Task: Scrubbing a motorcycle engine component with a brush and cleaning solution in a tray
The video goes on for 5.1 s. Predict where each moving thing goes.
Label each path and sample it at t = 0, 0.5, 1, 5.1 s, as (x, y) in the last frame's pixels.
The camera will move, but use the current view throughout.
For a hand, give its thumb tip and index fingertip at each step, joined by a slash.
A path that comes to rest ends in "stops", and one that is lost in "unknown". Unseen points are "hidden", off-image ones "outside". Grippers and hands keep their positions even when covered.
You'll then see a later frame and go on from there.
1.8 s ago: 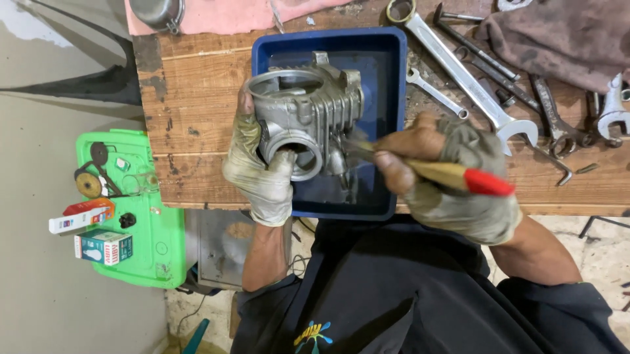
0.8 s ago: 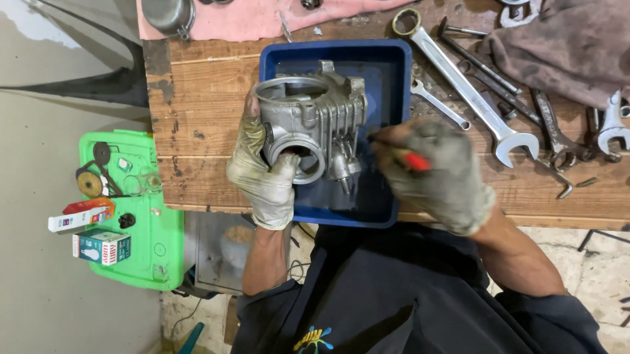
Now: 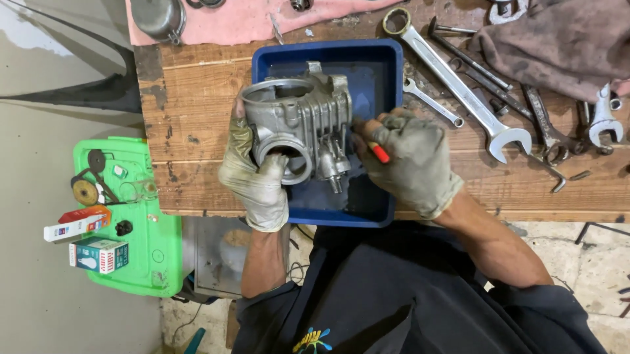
wooden brush with red tip: (370, 144) (390, 172) (402, 172) (413, 135)
left hand: (283, 143)/(235, 105) (280, 145)/(239, 105) (282, 147)/(247, 104) (274, 142)/(261, 113)
right hand: (359, 132)/(360, 135) (365, 157)/(359, 162) (367, 159)/(374, 179) (381, 126)/(388, 128)

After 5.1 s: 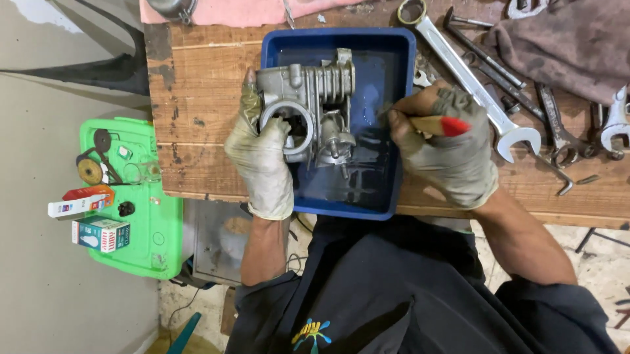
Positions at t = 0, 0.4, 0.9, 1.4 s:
silver metal engine cylinder head: (305, 110) (313, 116) (328, 122) (334, 123)
wooden brush with red tip: (421, 123) (459, 110) (391, 100) (420, 148)
left hand: (280, 126)/(268, 95) (304, 121)/(281, 72) (335, 128)/(315, 70) (362, 135)/(309, 75)
right hand: (389, 112)/(396, 114) (403, 110)/(399, 109) (365, 89)/(361, 98) (407, 117)/(384, 126)

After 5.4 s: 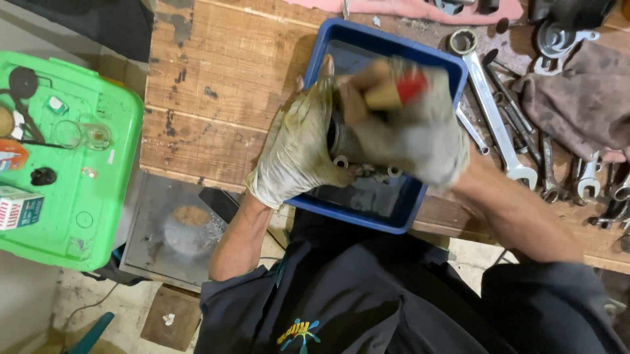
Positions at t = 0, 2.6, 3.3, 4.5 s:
silver metal engine cylinder head: (340, 133) (368, 115) (378, 122) (375, 121)
wooden brush with red tip: (379, 96) (449, 157) (499, 179) (440, 173)
left hand: (360, 173)/(337, 60) (370, 162)/(342, 74) (386, 166)/(341, 99) (403, 166)/(331, 113)
right hand: (352, 94)/(362, 99) (420, 140)/(414, 146) (462, 154)/(456, 146) (448, 168)/(446, 154)

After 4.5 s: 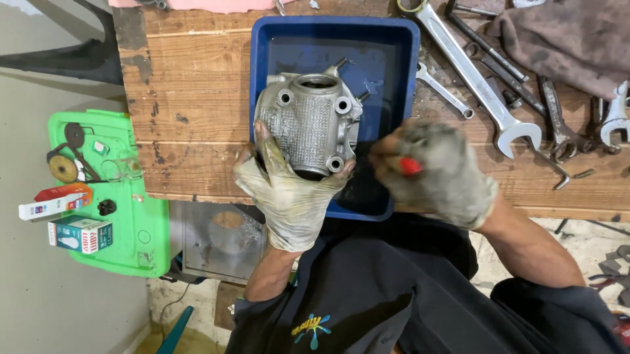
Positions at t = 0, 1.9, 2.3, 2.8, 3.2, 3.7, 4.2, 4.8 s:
wooden brush with red tip: (392, 161) (425, 101) (407, 146) (412, 139) (412, 146) (406, 151) (411, 143) (431, 147)
left hand: (356, 160)/(256, 128) (355, 165)/(268, 124) (355, 167)/(268, 125) (355, 169)/(270, 125) (357, 171)/(273, 125) (355, 174)/(272, 126) stops
right hand: (400, 154)/(394, 140) (381, 114)/(378, 110) (373, 135)/(371, 138) (377, 131)/(375, 142) (379, 150)/(382, 153) (371, 141)/(374, 145) (372, 130)/(372, 140) (381, 137)/(379, 141)

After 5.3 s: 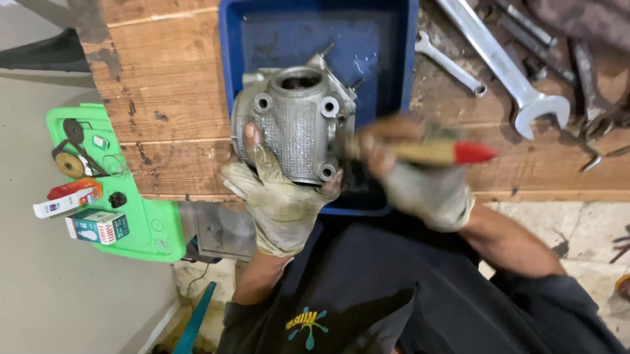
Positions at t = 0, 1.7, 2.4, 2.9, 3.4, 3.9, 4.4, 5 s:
silver metal engine cylinder head: (293, 122) (300, 123) (303, 128) (303, 128) (294, 140) (294, 141) (303, 128) (314, 126)
wooden brush with red tip: (413, 151) (433, 166) (396, 227) (387, 229) (441, 202) (397, 173) (430, 94) (408, 41)
left hand: (343, 176)/(244, 130) (327, 194)/(278, 94) (320, 184)/(303, 100) (311, 167)/(300, 100) (290, 197)/(292, 112) (314, 204)/(290, 107) (332, 183)/(300, 99) (333, 184)/(292, 92)
right hand: (366, 149)/(370, 162) (385, 141)/(389, 148) (387, 192)/(402, 213) (407, 167)/(416, 177) (371, 178)/(375, 177) (350, 146)/(349, 140) (374, 103)/(372, 106) (347, 67)/(344, 71)

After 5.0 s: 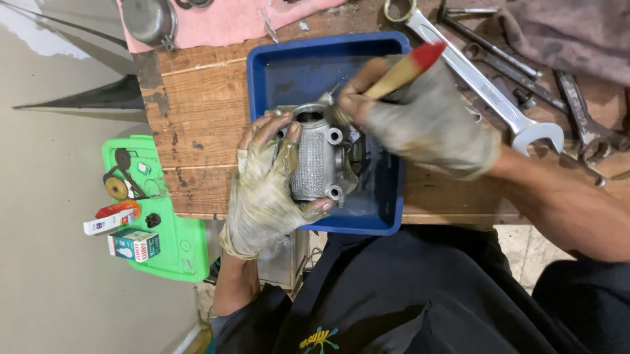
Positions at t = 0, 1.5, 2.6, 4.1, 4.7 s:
wooden brush with red tip: (386, 84) (379, 50) (367, 167) (362, 179) (361, 197)
left hand: (334, 202)/(295, 126) (362, 221)/(295, 102) (305, 194)/(299, 101) (327, 198)/(320, 109) (321, 197)/(323, 105)
right hand: (337, 106)/(336, 108) (352, 72)/(354, 60) (352, 163)/(351, 151) (344, 160)/(334, 159) (353, 188)/(363, 186)

